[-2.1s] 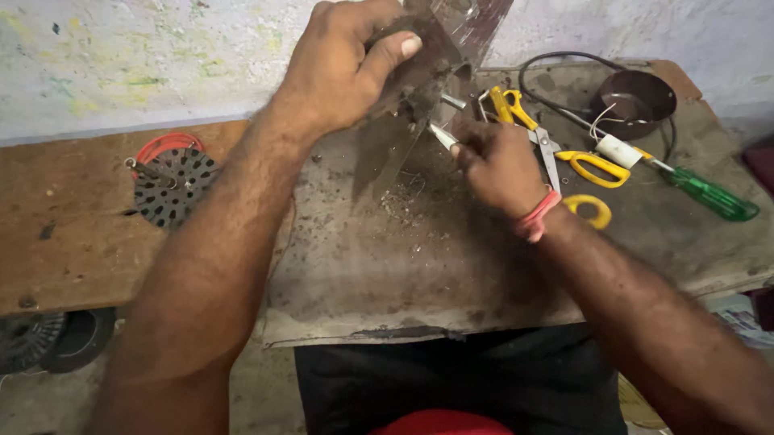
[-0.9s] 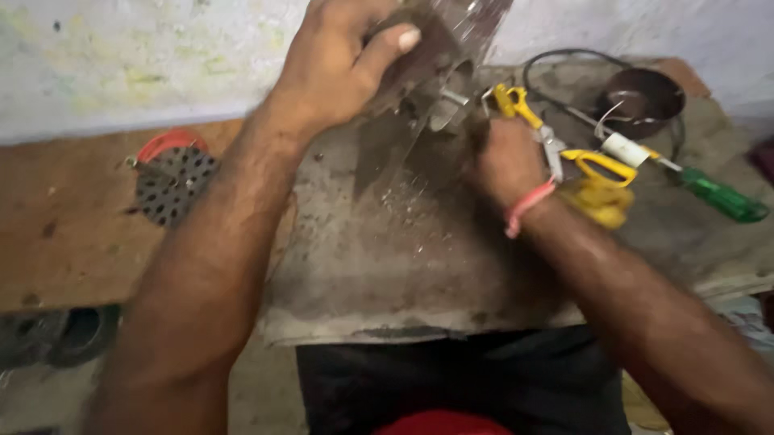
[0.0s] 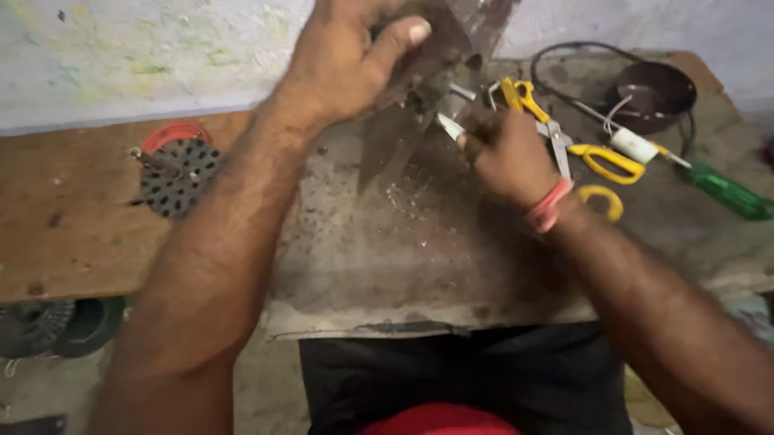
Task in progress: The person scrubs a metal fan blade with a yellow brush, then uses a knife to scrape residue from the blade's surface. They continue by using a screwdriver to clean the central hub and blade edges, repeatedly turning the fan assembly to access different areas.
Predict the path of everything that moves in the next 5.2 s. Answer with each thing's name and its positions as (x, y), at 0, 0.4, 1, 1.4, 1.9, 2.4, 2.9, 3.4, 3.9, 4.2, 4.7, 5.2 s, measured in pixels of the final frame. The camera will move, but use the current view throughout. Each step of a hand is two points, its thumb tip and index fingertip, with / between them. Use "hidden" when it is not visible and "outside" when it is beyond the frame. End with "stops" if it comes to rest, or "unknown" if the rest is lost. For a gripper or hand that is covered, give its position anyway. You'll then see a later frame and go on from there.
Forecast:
large yellow-handled scissors: (538, 181) (553, 189) (544, 190) (565, 171) (565, 169) (556, 174) (569, 169) (557, 174) (562, 173) (529, 175) (555, 172) (562, 167)
left hand: (417, 28)/(407, 17) (423, 28)/(422, 5) (423, 39)/(424, 22) (426, 37)/(423, 14) (424, 36)/(423, 13) (422, 40)/(428, 24) (428, 39)/(427, 28) (424, 43)/(416, 39) (422, 40)/(415, 39) (422, 42)/(421, 29) (430, 45)/(428, 38) (437, 43)/(433, 35)
right hand: (466, 151)/(468, 145) (466, 164)/(473, 131) (468, 138)/(460, 127) (479, 120)/(485, 114) (485, 113)/(485, 105) (475, 118)/(482, 113) (486, 118)/(489, 114) (479, 124)/(483, 116) (484, 110)/(491, 106) (460, 138)/(461, 140) (479, 117)/(486, 116) (486, 116)/(492, 110)

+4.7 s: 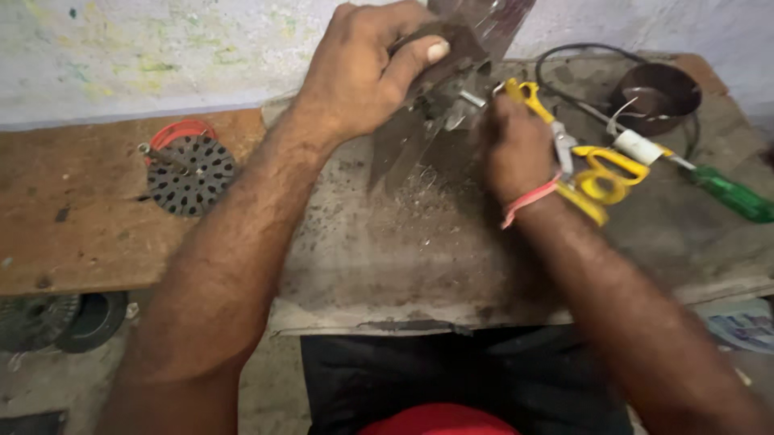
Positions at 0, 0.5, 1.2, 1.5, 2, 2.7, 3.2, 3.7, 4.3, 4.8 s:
metal fan blade assembly: (447, 75) (452, 75) (440, 75) (444, 74) (445, 73) (444, 72) (430, 63) (441, 69) (440, 72) hidden
large yellow-handled scissors: (561, 173) (568, 168) (539, 176) (549, 196) (556, 201) (571, 176) (583, 189) (618, 179) (569, 208) (569, 208)
left hand: (438, 44)/(436, 37) (446, 42)/(442, 34) (431, 42)/(432, 37) (435, 39)/(428, 41) (434, 35)/(436, 16) (426, 35)/(414, 28) (396, 1)/outside (408, 17)/outside (409, 15)/(391, 3) unknown
right hand: (485, 117)/(492, 116) (492, 116)/(499, 110) (466, 139)/(479, 137) (474, 140)/(478, 135) (471, 141)/(479, 142) (500, 135)/(512, 140) (503, 141)/(516, 144) (488, 144)/(525, 138) (476, 199)/(478, 187) (551, 157)/(558, 149)

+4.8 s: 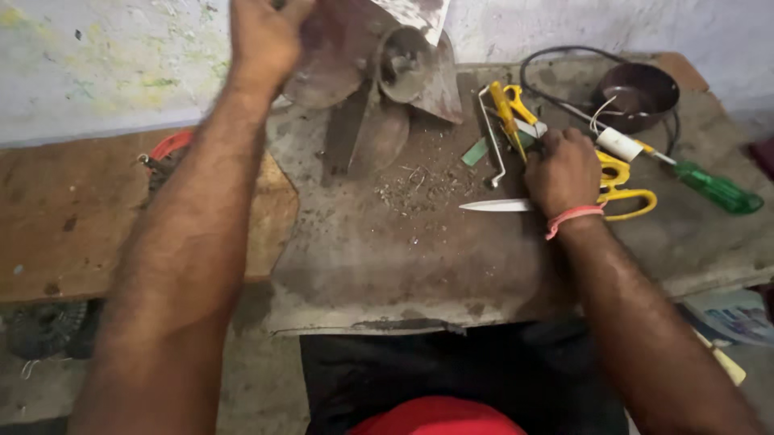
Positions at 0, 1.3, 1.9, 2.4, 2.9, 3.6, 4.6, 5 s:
metal fan blade assembly: hidden (407, 105) (416, 95) (416, 97) (420, 92) stops
small yellow screwdriver: (509, 123) (568, 54) (424, 11) (420, 36) (430, 46) (437, 41) (433, 33) (419, 11)
right hand: (535, 155)/(542, 147) (595, 121)/(600, 104) (444, 74)/(450, 63) (442, 93)/(443, 86) (445, 104)/(445, 94) (443, 107)/(448, 103) (451, 97)/(454, 98) (463, 88)/(464, 89)

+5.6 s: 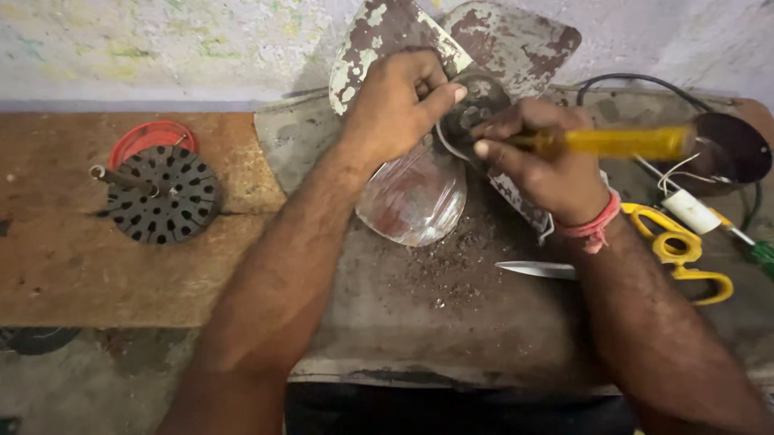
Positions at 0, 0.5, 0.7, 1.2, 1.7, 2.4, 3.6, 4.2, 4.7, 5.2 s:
metal fan blade assembly: (467, 118) (471, 121) (472, 120) (467, 118) (472, 119) (465, 110) (470, 110) (467, 109) (466, 119) (477, 86)
small yellow screwdriver: (568, 141) (554, 147) (611, 134) (555, 154) (568, 147) (499, 180) (559, 132) (546, 130) (599, 109) (633, 95)
left hand: (459, 94)/(436, 102) (462, 92)/(441, 103) (461, 92)/(440, 103) (456, 90)/(438, 102) (459, 88)/(441, 101) (458, 78)/(438, 98) (456, 79)/(439, 95) (457, 79)/(441, 93) (453, 81)/(439, 90) (527, 145)/(521, 117)
right hand: (481, 149)/(492, 140) (505, 154)/(518, 143) (530, 135)/(535, 133) (496, 151)/(502, 141) (492, 147)/(501, 141) (472, 141)/(479, 136) (481, 129)/(494, 135) (480, 120)/(492, 125) (544, 95)/(538, 104) (570, 118)/(566, 115)

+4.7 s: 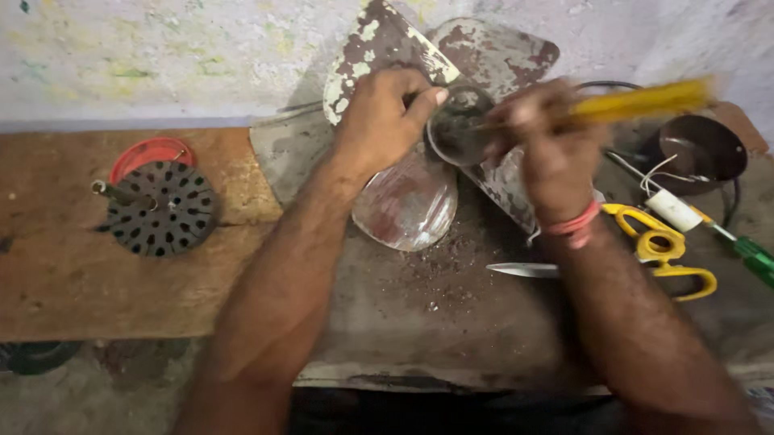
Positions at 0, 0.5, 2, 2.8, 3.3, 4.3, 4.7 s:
metal fan blade assembly: (458, 124) (464, 92) (490, 127) (491, 127) (494, 121) (487, 124) (487, 126)
small yellow screwdriver: (580, 112) (609, 98) (490, 58) (466, 54) (472, 63) (421, 48) (287, 132)
left hand: (445, 89)/(432, 98) (514, 146)/(507, 121) (483, 100)/(487, 84) (475, 101)/(456, 94) (475, 128)/(458, 129) (463, 121)/(453, 126) (301, 160)/(280, 169)
right hand: (528, 100)/(524, 109) (553, 121)/(550, 119) (504, 114)/(506, 82) (506, 114)/(508, 85) stops

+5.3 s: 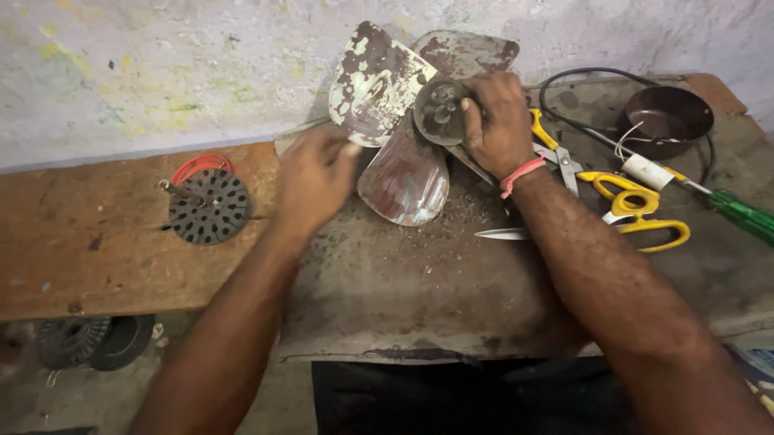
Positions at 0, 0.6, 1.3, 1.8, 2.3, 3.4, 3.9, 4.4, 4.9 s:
small yellow screwdriver: (303, 157) (312, 177) stops
long green-handled screwdriver: (708, 192) (693, 186) (643, 109) outside (705, 55) (610, 84) (499, 13) outside outside
left hand: (353, 149)/(340, 137) (416, 116)/(404, 120) (485, 111)/(466, 66) (473, 133)/(464, 144) (431, 101)/(402, 75) (434, 81)/(438, 68) (421, 111)/(411, 102) (425, 116)/(422, 101) (420, 117)/(421, 98)
right hand: (466, 104)/(466, 84) (703, 178)/(722, 166) unknown

